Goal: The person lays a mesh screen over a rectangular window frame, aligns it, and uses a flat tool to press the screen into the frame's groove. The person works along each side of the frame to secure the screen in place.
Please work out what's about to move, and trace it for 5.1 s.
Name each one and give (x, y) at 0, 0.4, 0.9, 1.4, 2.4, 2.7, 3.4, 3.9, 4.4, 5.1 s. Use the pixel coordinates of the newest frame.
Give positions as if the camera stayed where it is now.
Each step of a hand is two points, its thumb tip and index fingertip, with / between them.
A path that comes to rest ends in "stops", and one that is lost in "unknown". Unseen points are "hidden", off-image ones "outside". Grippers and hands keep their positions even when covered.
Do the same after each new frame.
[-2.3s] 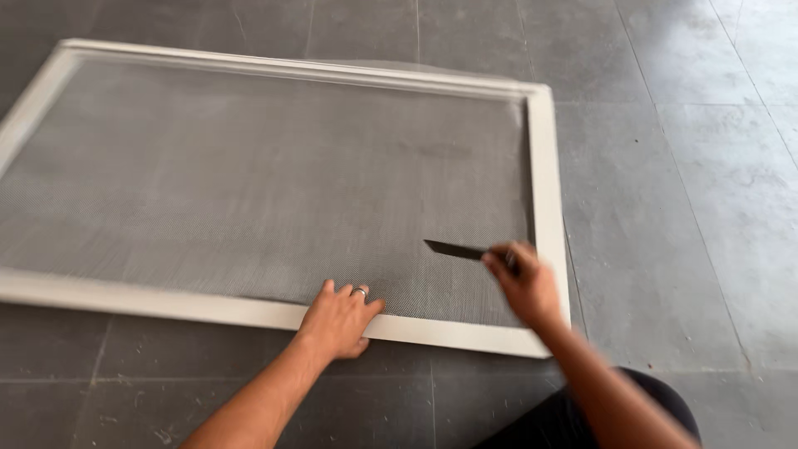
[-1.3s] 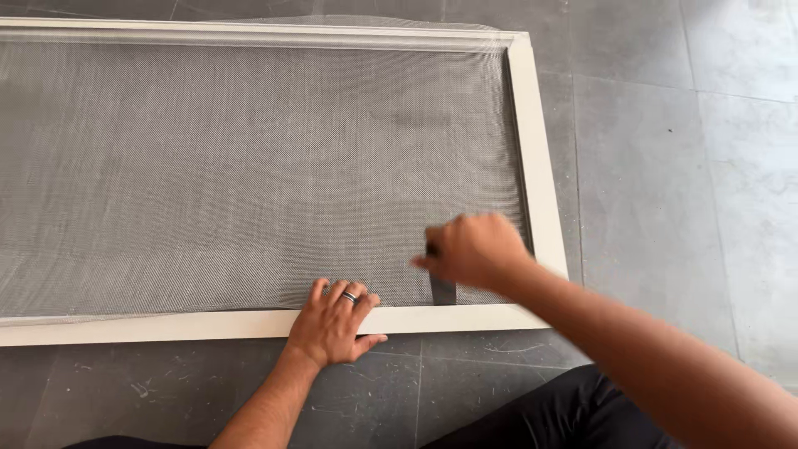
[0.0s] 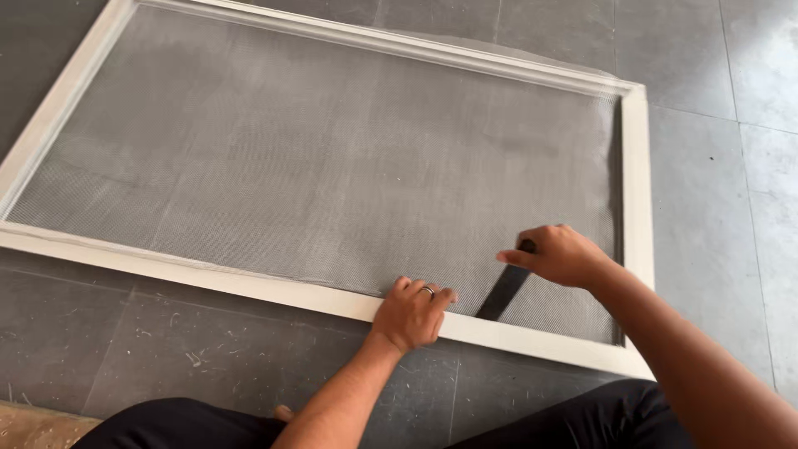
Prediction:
white window frame with mesh screen: (343, 168) (343, 168) (343, 168) (343, 168) (343, 168) (343, 168) (332, 223) (350, 238) stops
flat metal L-shaped square tool: (509, 279) (446, 279) (405, 314) (394, 269) (371, 278) (320, 290) (411, 285) (429, 293) (408, 302) (392, 304)
left hand: (439, 306)/(449, 294) (353, 311)/(351, 304) (354, 335)/(351, 326) (328, 280)/(326, 264) (278, 279)/(221, 276) (270, 276)/(217, 269) (273, 294)/(203, 306) (360, 332)/(357, 325) (353, 342)/(363, 341) (320, 344)/(328, 338)
right hand: (497, 258)/(526, 267) (438, 249)/(461, 253) (391, 296)/(423, 282) (388, 237)/(408, 247) (367, 247)/(389, 255) (308, 267)/(335, 251) (404, 260)/(423, 261) (428, 264)/(447, 268) (396, 271)/(416, 275) (382, 286)/(403, 280)

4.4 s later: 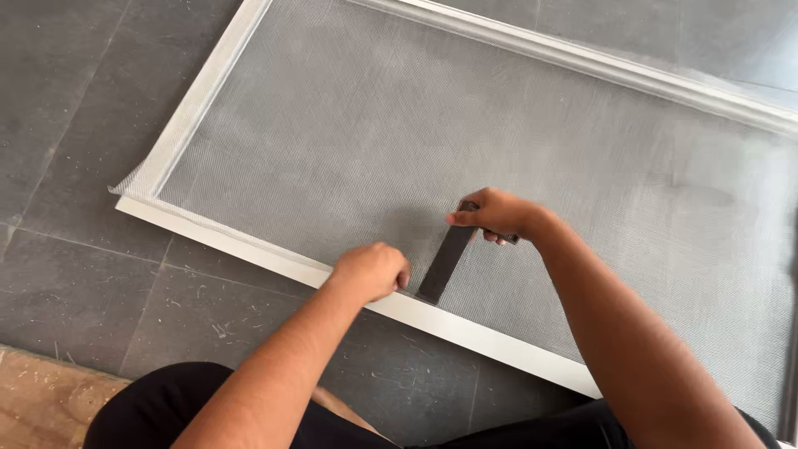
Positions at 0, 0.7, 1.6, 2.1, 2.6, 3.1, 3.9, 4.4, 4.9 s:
flat metal L-shaped square tool: (450, 252) (435, 252) (416, 226) (415, 225) (412, 219) (416, 224) (364, 188) (330, 174) (322, 160)
left hand: (391, 282)/(400, 283) (359, 279)/(366, 275) (346, 268)/(352, 240) (345, 270)/(350, 249) (325, 269)/(338, 232) (325, 260)/(316, 213) (269, 176)/(218, 180) (269, 179)/(225, 174) (259, 175)/(221, 162)
right hand: (444, 220)/(461, 228) (428, 232)/(448, 231) (414, 205)/(434, 206) (420, 195)/(436, 208) (398, 199)/(417, 201) (421, 197)/(435, 204) (365, 173)/(376, 170) (331, 158)/(342, 154) (323, 138)/(336, 143)

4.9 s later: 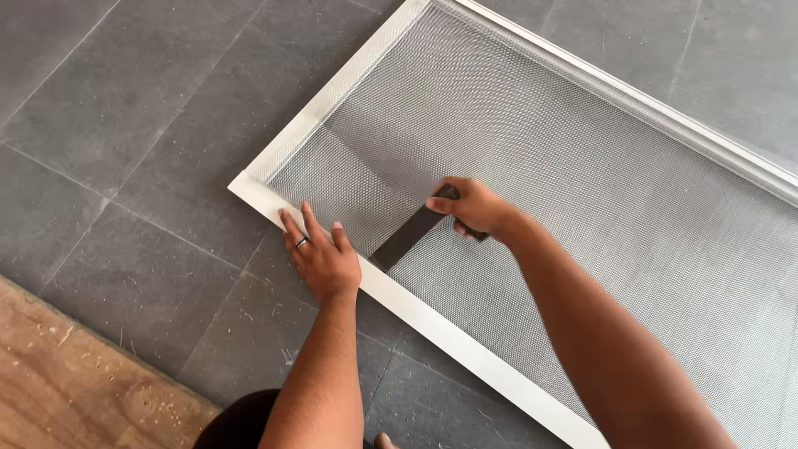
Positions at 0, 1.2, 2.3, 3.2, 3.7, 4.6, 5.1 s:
flat metal L-shaped square tool: (415, 228) (379, 204) (363, 205) (355, 179) (337, 170) (297, 169) (465, 312)
left hand: (339, 224)/(302, 202) (311, 207)/(273, 184) (296, 193)/(262, 170) (291, 191)/(277, 176) (286, 193)/(276, 176) (280, 198)/(262, 172) (277, 191)/(262, 169)
right hand: (425, 207)/(433, 211) (382, 178)/(394, 181) (363, 180)/(382, 175) (369, 157)/(377, 162) (349, 153)/(360, 155) (291, 146)/(307, 135) (483, 254)/(479, 267)

